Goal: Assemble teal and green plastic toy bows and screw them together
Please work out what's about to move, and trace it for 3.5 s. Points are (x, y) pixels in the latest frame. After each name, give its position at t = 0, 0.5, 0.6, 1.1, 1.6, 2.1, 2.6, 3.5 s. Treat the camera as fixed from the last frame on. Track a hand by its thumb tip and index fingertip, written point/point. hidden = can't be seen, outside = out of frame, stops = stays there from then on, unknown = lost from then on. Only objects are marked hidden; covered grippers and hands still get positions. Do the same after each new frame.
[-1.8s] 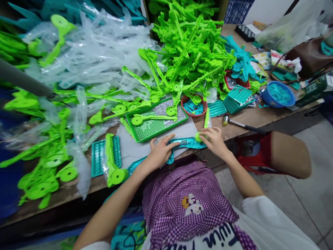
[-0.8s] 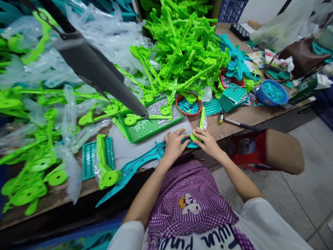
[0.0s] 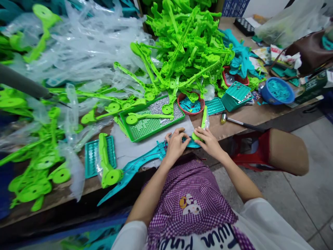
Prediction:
left hand: (189, 139)/(188, 139) (188, 138)/(188, 139) (188, 138)/(189, 139) (188, 138)/(189, 139) (189, 140)/(190, 140) (177, 146)/(179, 142) (178, 147)/(180, 146) (176, 148)/(178, 146)
right hand: (194, 141)/(191, 132) (195, 141)/(190, 131) (195, 141)/(190, 131) (194, 141)/(190, 132) (195, 142)/(190, 133) (188, 144)/(185, 142) (186, 143)/(187, 145) (184, 123)/(180, 123)

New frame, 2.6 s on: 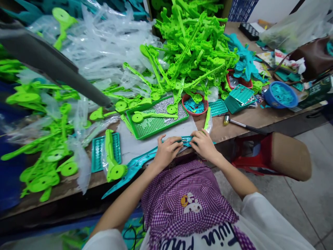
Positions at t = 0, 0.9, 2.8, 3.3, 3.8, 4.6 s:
teal bow cover half: hidden hidden hidden (271, 41) (236, 78) (160, 145)
left hand: (182, 146)/(183, 146) (179, 147)/(181, 145) (167, 148)/(176, 144) (169, 147)/(175, 143) (198, 127)/(193, 106) (163, 155)/(159, 152)
right hand: (189, 143)/(190, 145) (188, 122)/(185, 123) unknown

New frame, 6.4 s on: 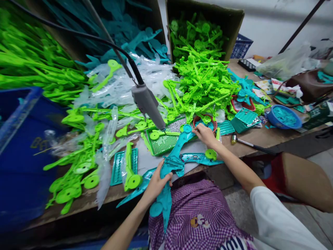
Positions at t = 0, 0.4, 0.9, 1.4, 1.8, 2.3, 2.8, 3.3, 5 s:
teal bow cover half: (173, 163) (174, 163) (168, 164) (176, 174) (203, 161) (195, 142) (191, 144) stops
left hand: (173, 171)/(165, 159) (174, 172)/(167, 159) (166, 174)/(161, 163) (172, 188)/(174, 174) (161, 191)/(161, 181) (160, 151)/(154, 151) (167, 129)/(168, 124) (191, 120)/(191, 117) (179, 117)/(189, 116)
right hand: (192, 131)/(193, 131) (193, 131)/(193, 128) (192, 144)/(188, 144) (181, 159)/(183, 156) (220, 150)/(222, 155) (206, 133)/(208, 138) (192, 120)/(190, 121) (196, 112)/(191, 110) (195, 109)/(191, 108)

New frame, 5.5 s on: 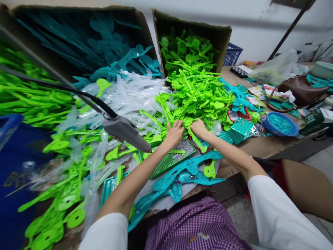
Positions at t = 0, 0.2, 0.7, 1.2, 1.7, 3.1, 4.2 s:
teal bow cover half: (188, 166) (188, 166) (188, 166) (188, 166) (181, 174) (195, 171) (199, 168)
green plastic arm with disc: (195, 137) (194, 139) (191, 145) stops
left hand: (180, 132)/(185, 131) (182, 131)/(184, 128) (179, 133)/(182, 129) (168, 158)/(172, 155) (143, 218)/(140, 209) (169, 203)/(166, 196) (168, 209)/(165, 204)

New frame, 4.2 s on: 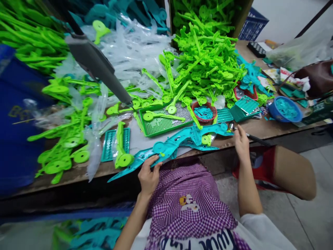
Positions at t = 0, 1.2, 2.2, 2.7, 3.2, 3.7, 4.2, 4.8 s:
teal bow cover half: (194, 134) (173, 137) (186, 132) (198, 113) (184, 115) (170, 116) stops
left hand: (161, 162)/(159, 158) (115, 150)/(115, 146) (142, 170)/(119, 149) (140, 168)/(135, 160) (137, 169)/(133, 153) (135, 171)/(131, 160) (136, 169)/(133, 160) (138, 171)/(131, 160)
right hand: (235, 130)/(235, 124) (217, 143)/(215, 138) (221, 137)/(222, 135) (226, 134)/(228, 131) (214, 130)/(216, 128) (174, 136)/(174, 131) (139, 158)/(141, 160) (185, 125)/(187, 117)

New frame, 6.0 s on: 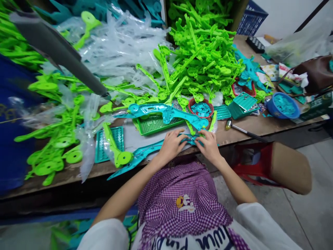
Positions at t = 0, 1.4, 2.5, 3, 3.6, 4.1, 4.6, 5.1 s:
teal bow cover half: (168, 112) (174, 111) (174, 110) (179, 107) (173, 146) (254, 123) (187, 147) (170, 144)
left hand: (185, 141)/(187, 138) (155, 112)/(158, 102) (196, 138)/(197, 138) (176, 136)/(178, 126) (130, 157)/(131, 154) (205, 143)/(204, 138) (103, 169)/(99, 166) (111, 174)/(104, 168)
right hand: (194, 141)/(193, 140) (209, 126)/(211, 114) (207, 125)/(210, 117) (214, 131)/(223, 119) (236, 140)/(235, 129) (226, 133)/(201, 113) (201, 147)/(197, 133) (181, 144)/(179, 131)

